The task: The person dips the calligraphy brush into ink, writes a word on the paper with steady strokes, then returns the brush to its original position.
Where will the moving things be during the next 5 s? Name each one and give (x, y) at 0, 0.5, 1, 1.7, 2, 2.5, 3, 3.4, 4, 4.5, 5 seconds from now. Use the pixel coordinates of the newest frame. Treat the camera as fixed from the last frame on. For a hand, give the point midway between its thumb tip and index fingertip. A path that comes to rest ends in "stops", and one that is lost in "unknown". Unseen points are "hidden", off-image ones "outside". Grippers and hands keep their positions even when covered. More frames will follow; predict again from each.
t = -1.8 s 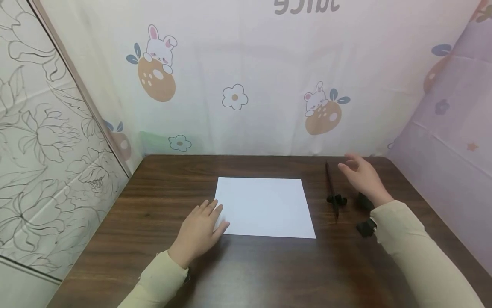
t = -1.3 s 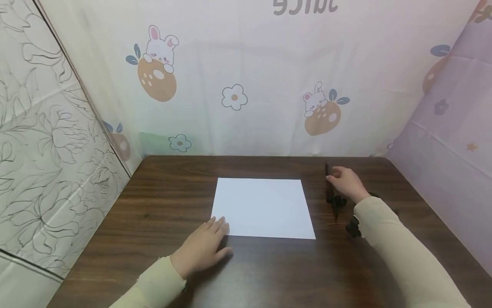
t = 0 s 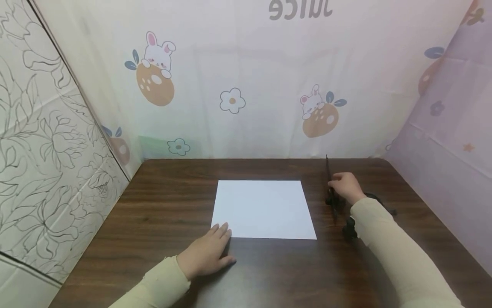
dark calligraphy brush: (331, 188) (335, 181) (348, 166) (387, 152) (399, 159) (400, 165) (397, 166) (389, 163) (389, 160) (390, 157) (374, 145)
right hand: (341, 179) (346, 170) (358, 157) (396, 151) (407, 158) (407, 167) (405, 167) (396, 165) (394, 162) (398, 158) (380, 147)

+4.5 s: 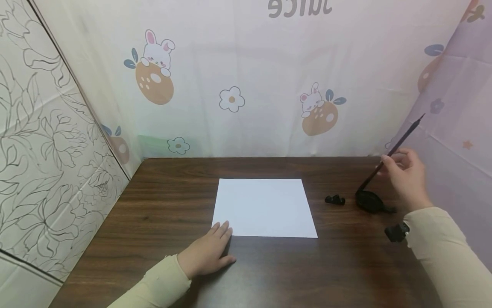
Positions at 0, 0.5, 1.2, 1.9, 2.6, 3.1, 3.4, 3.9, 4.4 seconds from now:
dark calligraphy brush: (390, 154) (373, 143) (331, 136) (284, 143) (251, 153) (240, 158) (237, 160) (236, 160) (235, 165)
right hand: (397, 155) (380, 144) (334, 138) (288, 145) (256, 155) (245, 160) (241, 162) (240, 162) (239, 166)

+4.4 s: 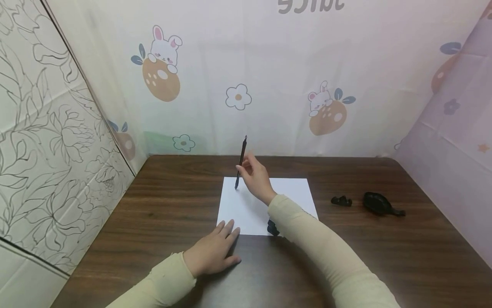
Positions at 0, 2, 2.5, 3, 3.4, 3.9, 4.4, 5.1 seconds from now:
dark calligraphy brush: (241, 163) (233, 177) (237, 167) (243, 157) (243, 159) (244, 160) (244, 165) (248, 168)
right hand: (245, 165) (237, 179) (240, 172) (247, 158) (247, 160) (248, 163) (248, 166) (252, 171)

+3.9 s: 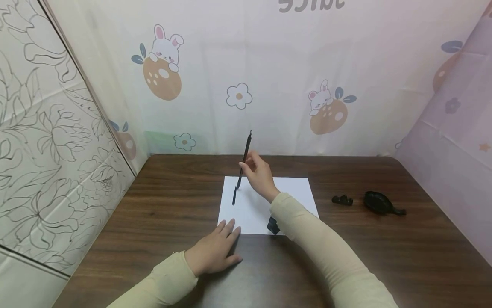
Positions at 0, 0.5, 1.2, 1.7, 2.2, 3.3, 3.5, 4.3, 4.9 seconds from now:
dark calligraphy brush: (244, 160) (245, 164) (249, 168) (252, 169) (252, 167) (254, 162) (254, 161) (255, 158) (255, 156)
right hand: (248, 162) (249, 165) (252, 170) (255, 171) (257, 169) (258, 163) (258, 163) (259, 159) (259, 157)

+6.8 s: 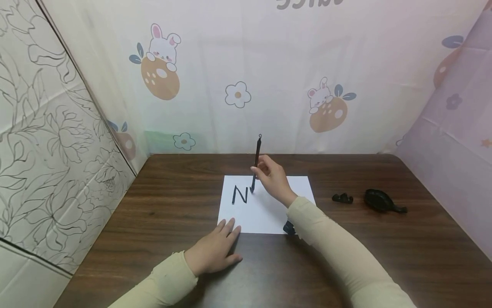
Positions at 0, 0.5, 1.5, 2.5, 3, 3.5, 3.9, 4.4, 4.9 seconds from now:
dark calligraphy brush: (256, 164) (258, 167) (261, 169) (262, 166) (264, 162) (266, 159) (270, 157) (268, 160) (266, 164)
right hand: (260, 166) (262, 169) (265, 171) (266, 167) (268, 162) (270, 161) (273, 159) (272, 162) (270, 166)

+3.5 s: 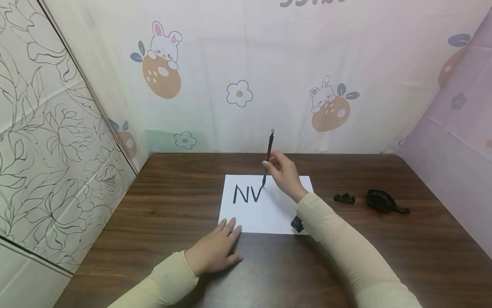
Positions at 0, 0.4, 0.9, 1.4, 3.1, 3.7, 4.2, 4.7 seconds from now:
dark calligraphy brush: (268, 159) (272, 157) (270, 159) (268, 163) (268, 173) (273, 169) (283, 157) (283, 156)
right hand: (272, 161) (275, 159) (274, 162) (272, 166) (272, 177) (277, 174) (287, 161) (287, 158)

